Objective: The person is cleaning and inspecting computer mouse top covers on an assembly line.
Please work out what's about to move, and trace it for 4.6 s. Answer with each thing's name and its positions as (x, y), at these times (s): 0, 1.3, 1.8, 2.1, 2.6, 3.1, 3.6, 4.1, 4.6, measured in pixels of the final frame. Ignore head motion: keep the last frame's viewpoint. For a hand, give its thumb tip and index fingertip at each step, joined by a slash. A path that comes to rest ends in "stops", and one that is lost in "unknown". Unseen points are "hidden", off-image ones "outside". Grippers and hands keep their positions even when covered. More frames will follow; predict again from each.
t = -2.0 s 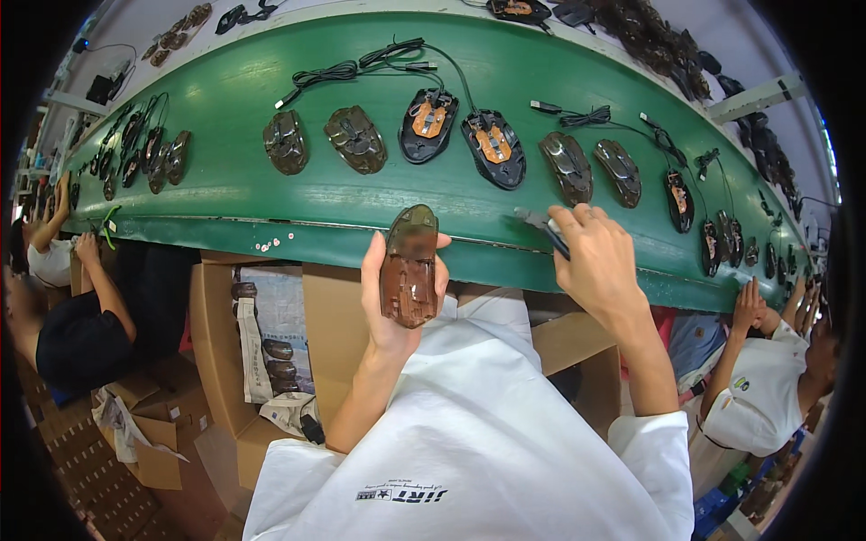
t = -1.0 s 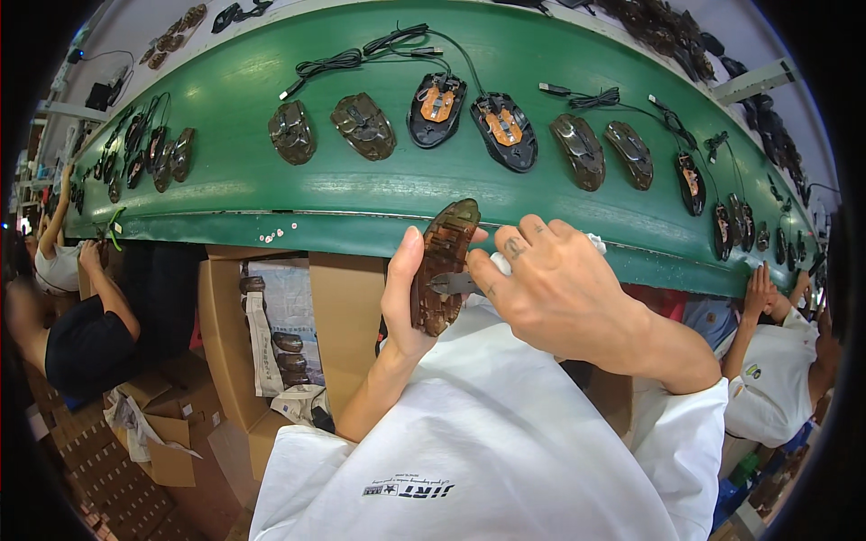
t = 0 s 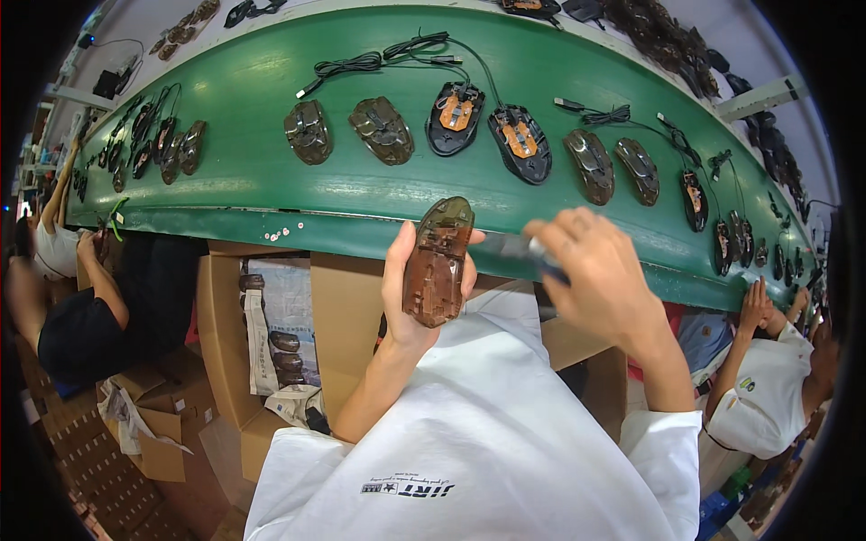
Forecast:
translucent brown mouse top cover: (437, 262) (439, 273) (431, 269) (432, 275) (418, 274) (383, 268) (391, 273) (366, 256) (352, 258)
dark-handled cutting pliers: (525, 253) (468, 291) (455, 285) (445, 284) (432, 287) (445, 286) (424, 293) (423, 284) (503, 220)
white wiping cloth: (539, 248) hidden (494, 264) (571, 235) (569, 262) (487, 264) (465, 273) (468, 272) (513, 214)
left hand: (402, 230)/(474, 236) (409, 237)/(469, 242) (405, 231)/(464, 227) (413, 237)/(465, 241) (404, 237)/(458, 244) (355, 236)/(434, 231) (362, 241)/(428, 219) (350, 229)/(419, 218) (336, 233)/(410, 224)
right hand: (553, 267)/(538, 233) (505, 301)/(492, 276) (501, 280)/(491, 259) (497, 277)/(495, 266) (489, 281)/(487, 271) (476, 293)/(462, 273) (474, 284)/(460, 262) (458, 284)/(438, 263) (521, 232)/(508, 199)

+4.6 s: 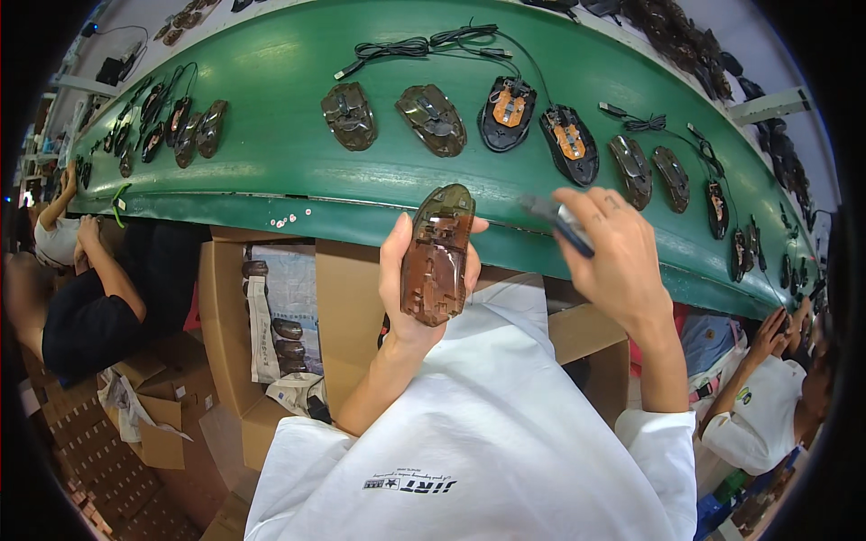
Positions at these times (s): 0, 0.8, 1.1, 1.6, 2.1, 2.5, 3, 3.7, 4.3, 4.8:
translucent brown mouse top cover: (437, 256) (240, 201) (195, 221) (163, 211) (163, 211) hidden hidden hidden hidden hidden
dark-handled cutting pliers: (558, 220) (515, 230) (506, 222) (506, 220) (507, 218) (507, 213) (509, 215) (538, 207) (545, 200) hidden
white wiping cloth: (567, 215) (533, 230) hidden hidden hidden hidden hidden hidden hidden hidden
crumpled newspaper sheet: (294, 392) (294, 392) (294, 392) (294, 392) (294, 392) (294, 392) (294, 392) (294, 392) (294, 392) (256, 392)
left hand: (394, 225)/(472, 220) (268, 181)/(257, 179) (187, 194)/(188, 221) (149, 189)/(139, 216) (666, 422)/(702, 409) outside outside (302, 290)/(299, 281) (313, 362)/(312, 362) (302, 371)/(302, 371)
right hand: (573, 233)/(564, 200) (530, 249)/(527, 218) (508, 232)/(505, 206) unknown

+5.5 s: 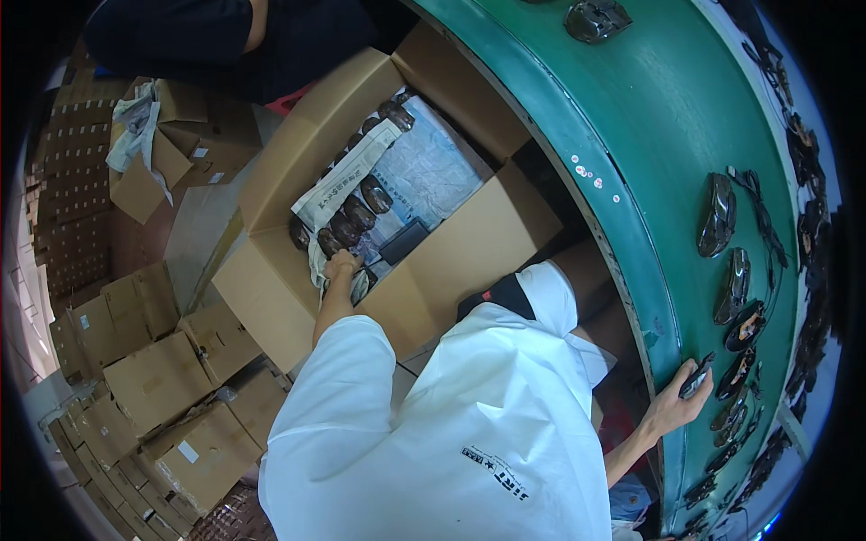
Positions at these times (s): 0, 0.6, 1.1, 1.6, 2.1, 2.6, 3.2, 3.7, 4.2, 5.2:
translucent brown mouse top cover: (330, 243) (330, 243) (328, 236) (483, 221) (582, 230) (605, 236) (587, 220) stops
dark-handled cutting pliers: hidden hidden (699, 372) (698, 400) (648, 465) (634, 448) (657, 419) (669, 421) (669, 428) (670, 419)
white wiping cloth: hidden hidden hidden (672, 401) (626, 467) (618, 442) (644, 417) (651, 413) stops
crumpled newspaper sheet: (333, 276) (333, 275) (339, 251) stops
left hand: (355, 262)/(347, 261) (360, 254)/(343, 259) (358, 221)/(338, 223) (467, 169)/(475, 167) (596, 237)/(581, 228) (634, 312)/(640, 306) (617, 425)/(633, 428) (621, 424)/(637, 424) (638, 417)/(663, 404) (623, 406)/(655, 396)

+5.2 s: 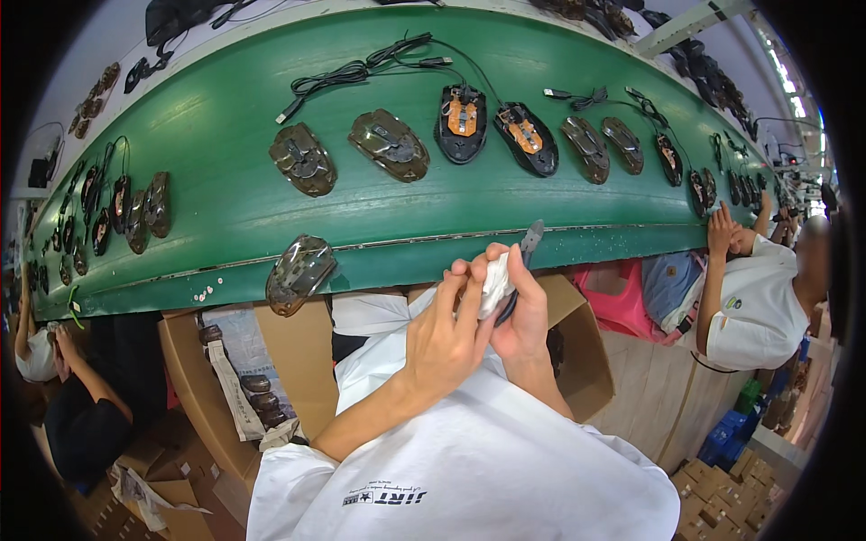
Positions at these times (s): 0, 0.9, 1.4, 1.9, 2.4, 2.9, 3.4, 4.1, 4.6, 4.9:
translucent brown mouse top cover: (300, 273) (306, 286) (337, 300) (334, 298) (317, 301) (313, 289) (369, 323) (319, 306) (334, 299) (395, 337)
dark-handled cutting pliers: (522, 260) (420, 294) (353, 285) (334, 297) (360, 290) (384, 283) (405, 277) (481, 205) (461, 220) (437, 222)
white wiping cloth: (494, 284) (437, 288) (389, 258) (387, 273) (469, 307) (459, 280) (422, 274) (447, 236) (432, 256) (418, 265)
left hand: (480, 310)/(475, 278) (249, 279)/(317, 261) (276, 295)/(357, 309) (260, 316)/(320, 268) (276, 326)/(325, 272) (275, 307)/(329, 265) (329, 292)/(391, 301) (317, 346)/(320, 276) (316, 337)/(351, 286) (367, 387)/(401, 304)
right hand: (516, 253)/(493, 253) (420, 306)/(408, 276) (392, 279)/(366, 241) (377, 284)/(358, 250) (356, 296)/(334, 268) (380, 280)/(360, 255) (386, 288)/(390, 268) (452, 220)/(441, 203) (430, 237)/(420, 223) (437, 226)/(401, 232)

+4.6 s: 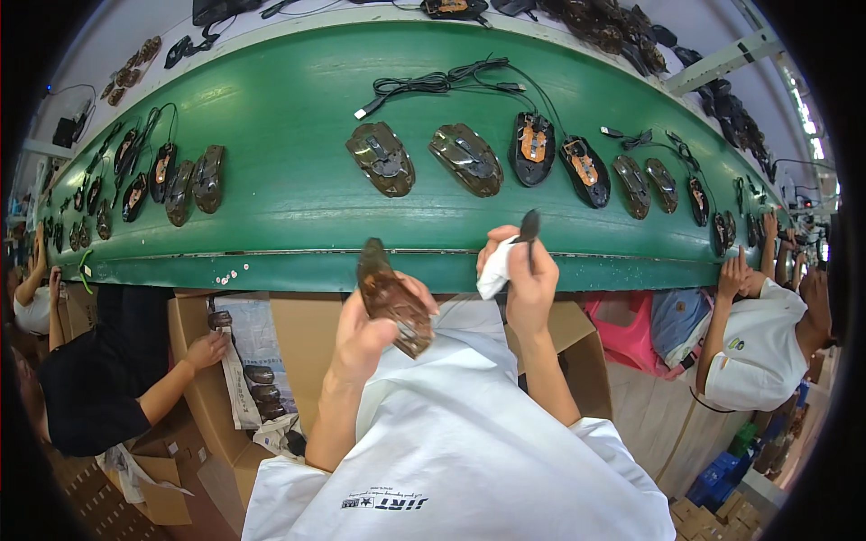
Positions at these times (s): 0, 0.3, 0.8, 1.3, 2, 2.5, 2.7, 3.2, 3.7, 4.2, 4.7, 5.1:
translucent brown mouse top cover: (394, 299) (451, 342) (458, 376) (477, 350) (428, 323) (421, 309) (416, 319) (409, 308) (396, 294) (341, 293) (329, 305) (329, 305)
dark-handled cutting pliers: (528, 238) (511, 237) (526, 241) (515, 249) (506, 248) (506, 247) (509, 250) (501, 254) (496, 254) (454, 280) (370, 323) (354, 325)
white wiping cloth: (498, 268) (488, 274) (492, 272) (482, 276) (468, 283) (471, 282) (472, 284) (464, 292) (457, 301) (457, 287) (411, 294) (400, 288)
left hand: (393, 333)/(421, 287) (451, 383)/(479, 308) (471, 407)/(474, 336) (498, 388)/(483, 320) (457, 358)/(437, 299) (426, 339)/(433, 297) (427, 346)/(437, 300) (422, 342)/(428, 291) (392, 314)/(418, 287) (311, 303)/(379, 282) (291, 305)/(372, 269) (281, 300)/(364, 271)
right hand: (500, 250)/(488, 236) (511, 241)/(475, 242) (514, 238)/(487, 231) (509, 255)/(472, 249) (522, 237)/(481, 254) (523, 236)/(482, 265) (525, 235)/(484, 262) (510, 238)/(476, 271) (517, 239)/(487, 279) (439, 287)/(444, 283) (405, 296)/(401, 286) (391, 293)/(390, 283)

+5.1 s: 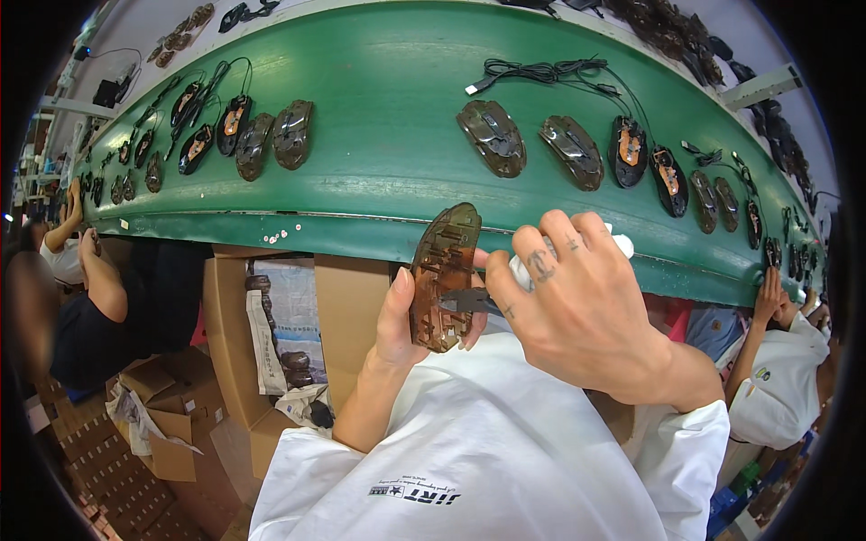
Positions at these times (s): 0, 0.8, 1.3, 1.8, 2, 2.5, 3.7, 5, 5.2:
translucent brown mouse top cover: (444, 277) (442, 280) (441, 281) (407, 264) (412, 265) (410, 266) (400, 254) (391, 255) (395, 262)
dark-handled cutting pliers: (475, 300) (457, 295) (449, 297) (454, 285) (448, 286) (440, 287) (429, 273) (416, 273) (407, 276)
white wiping cloth: (528, 268) (509, 262) (607, 248) (505, 251) (499, 253) (493, 252) (476, 244) (462, 246) (452, 247)
left hand: (395, 267)/(479, 247) (396, 262)/(474, 255) (400, 259)/(466, 259) (364, 251)/(453, 241) (362, 251)/(453, 239) (358, 252)/(448, 235) (357, 237)/(438, 236) (350, 235)/(421, 238) (352, 240)/(418, 241)
right hand: (517, 272)/(518, 262) (514, 278)/(510, 258) (518, 282)/(517, 271) (500, 265)/(493, 250) (495, 271)/(488, 254) (487, 272)/(478, 254) (470, 268)/(465, 248) (457, 262)/(451, 246) (458, 261)/(451, 244)

